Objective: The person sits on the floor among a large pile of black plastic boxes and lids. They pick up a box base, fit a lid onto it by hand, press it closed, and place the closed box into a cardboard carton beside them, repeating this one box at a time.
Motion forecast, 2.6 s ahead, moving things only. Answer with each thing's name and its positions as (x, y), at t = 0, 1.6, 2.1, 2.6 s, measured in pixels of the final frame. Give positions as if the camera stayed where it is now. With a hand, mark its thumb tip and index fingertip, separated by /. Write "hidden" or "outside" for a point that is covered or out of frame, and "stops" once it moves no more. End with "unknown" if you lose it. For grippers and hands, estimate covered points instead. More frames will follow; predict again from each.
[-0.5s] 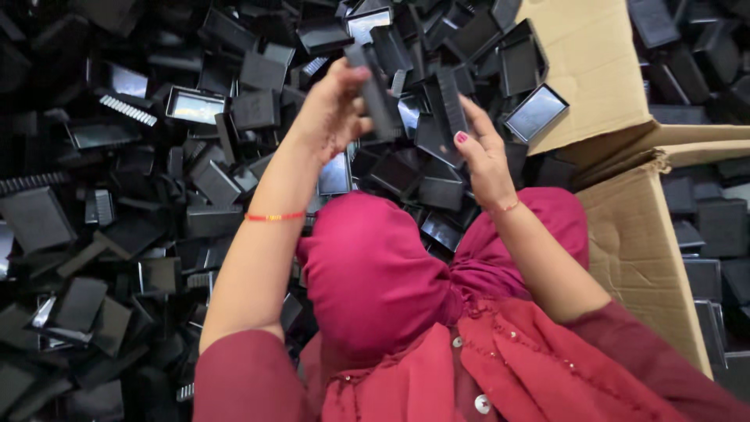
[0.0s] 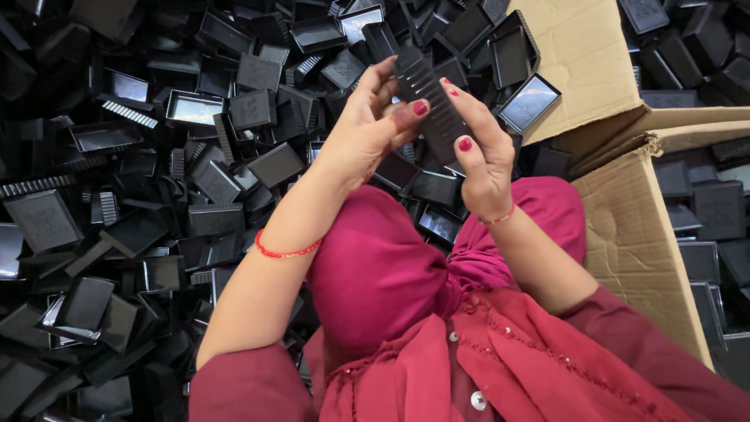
black plastic box half: hidden hidden (461, 160) (473, 182)
left hand: (420, 106)/(403, 56) (347, 98)/(351, 111) (219, 207)/(230, 209) (284, 176)/(254, 162)

